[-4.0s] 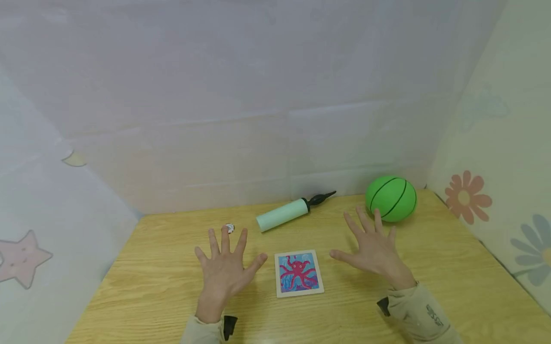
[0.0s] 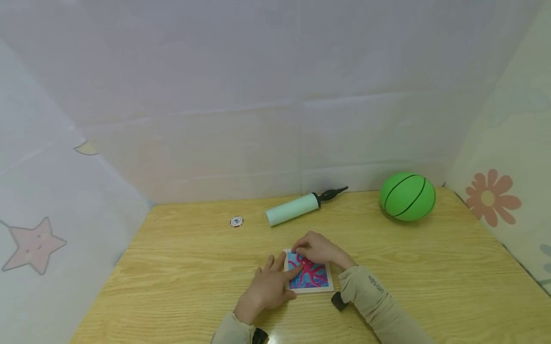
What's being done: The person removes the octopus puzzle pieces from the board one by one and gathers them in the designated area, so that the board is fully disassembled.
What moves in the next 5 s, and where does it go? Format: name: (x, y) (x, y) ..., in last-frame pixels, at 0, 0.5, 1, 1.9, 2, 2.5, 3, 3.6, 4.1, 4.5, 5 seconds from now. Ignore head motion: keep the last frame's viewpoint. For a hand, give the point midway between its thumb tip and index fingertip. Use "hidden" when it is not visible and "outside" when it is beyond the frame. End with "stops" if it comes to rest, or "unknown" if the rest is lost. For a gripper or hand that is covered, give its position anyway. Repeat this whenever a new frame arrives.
blue and pink corner puzzle piece: (293, 257) (293, 257) (292, 257) (296, 253) (300, 250) (324, 241) (334, 241) (334, 244) (334, 245) hidden hidden
right hand: (289, 252) (288, 250) (285, 253) (289, 248) (293, 246) (318, 236) (328, 236) (328, 239) (327, 238) (310, 239) (295, 248)

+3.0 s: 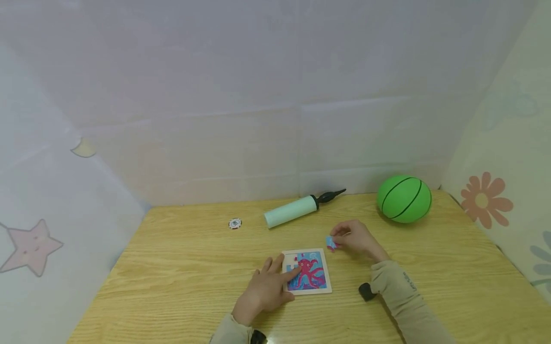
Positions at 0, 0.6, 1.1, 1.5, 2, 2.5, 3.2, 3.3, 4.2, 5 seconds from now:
right hand: (326, 238) (326, 241) (325, 240) (308, 241) (293, 250) (293, 255) (293, 255) (293, 254) (294, 254) (298, 249)

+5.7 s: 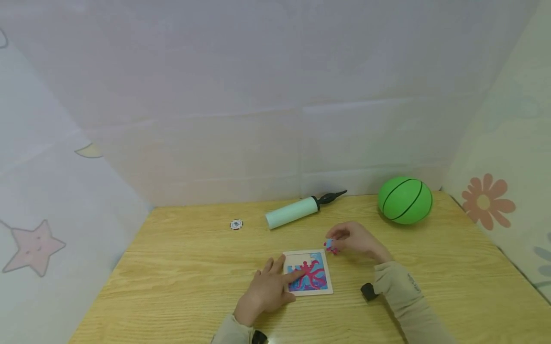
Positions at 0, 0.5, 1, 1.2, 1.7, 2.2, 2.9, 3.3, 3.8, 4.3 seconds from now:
blue and pink edge puzzle piece: (330, 245) (343, 243) (351, 244) (355, 245) (355, 246) (356, 248) hidden hidden hidden (360, 247)
right hand: (323, 241) (335, 240) (343, 242) (346, 242) (347, 243) (347, 242) (328, 241) (314, 248) (311, 254) (311, 257)

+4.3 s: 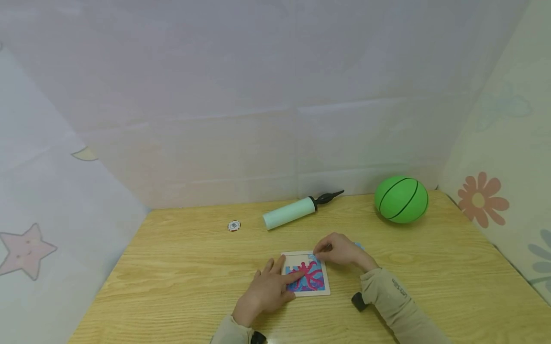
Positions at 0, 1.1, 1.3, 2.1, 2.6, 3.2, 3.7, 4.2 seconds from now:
blue corner puzzle piece with pink tentacle: (314, 258) (314, 258) (314, 258) (314, 258) (314, 258) (314, 256) (318, 252) (332, 245)
right hand: (309, 256) (307, 256) (307, 255) (306, 257) (308, 255) (306, 254) (310, 248) (327, 239)

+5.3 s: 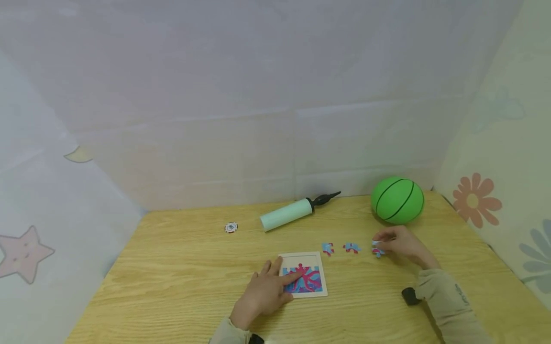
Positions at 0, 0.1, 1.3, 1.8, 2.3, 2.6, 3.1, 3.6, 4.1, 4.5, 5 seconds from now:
right hand: (368, 243) (368, 244) (364, 244) (327, 247) (287, 262) (281, 263) (279, 267) stops

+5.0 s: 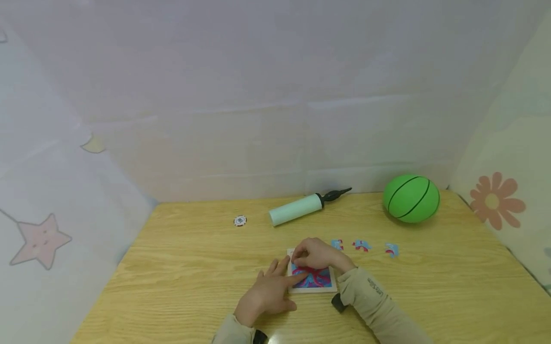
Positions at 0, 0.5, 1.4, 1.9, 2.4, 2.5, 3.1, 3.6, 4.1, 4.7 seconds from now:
blue edge puzzle piece with pink tentacle: (297, 270) (297, 270) (297, 269) (298, 265) (315, 251) (321, 250) (346, 262) (345, 268) stops
right hand: (287, 263) (286, 260) (290, 262) (290, 258) (308, 244) (313, 244) (338, 257) (337, 263) (336, 261) (317, 256)

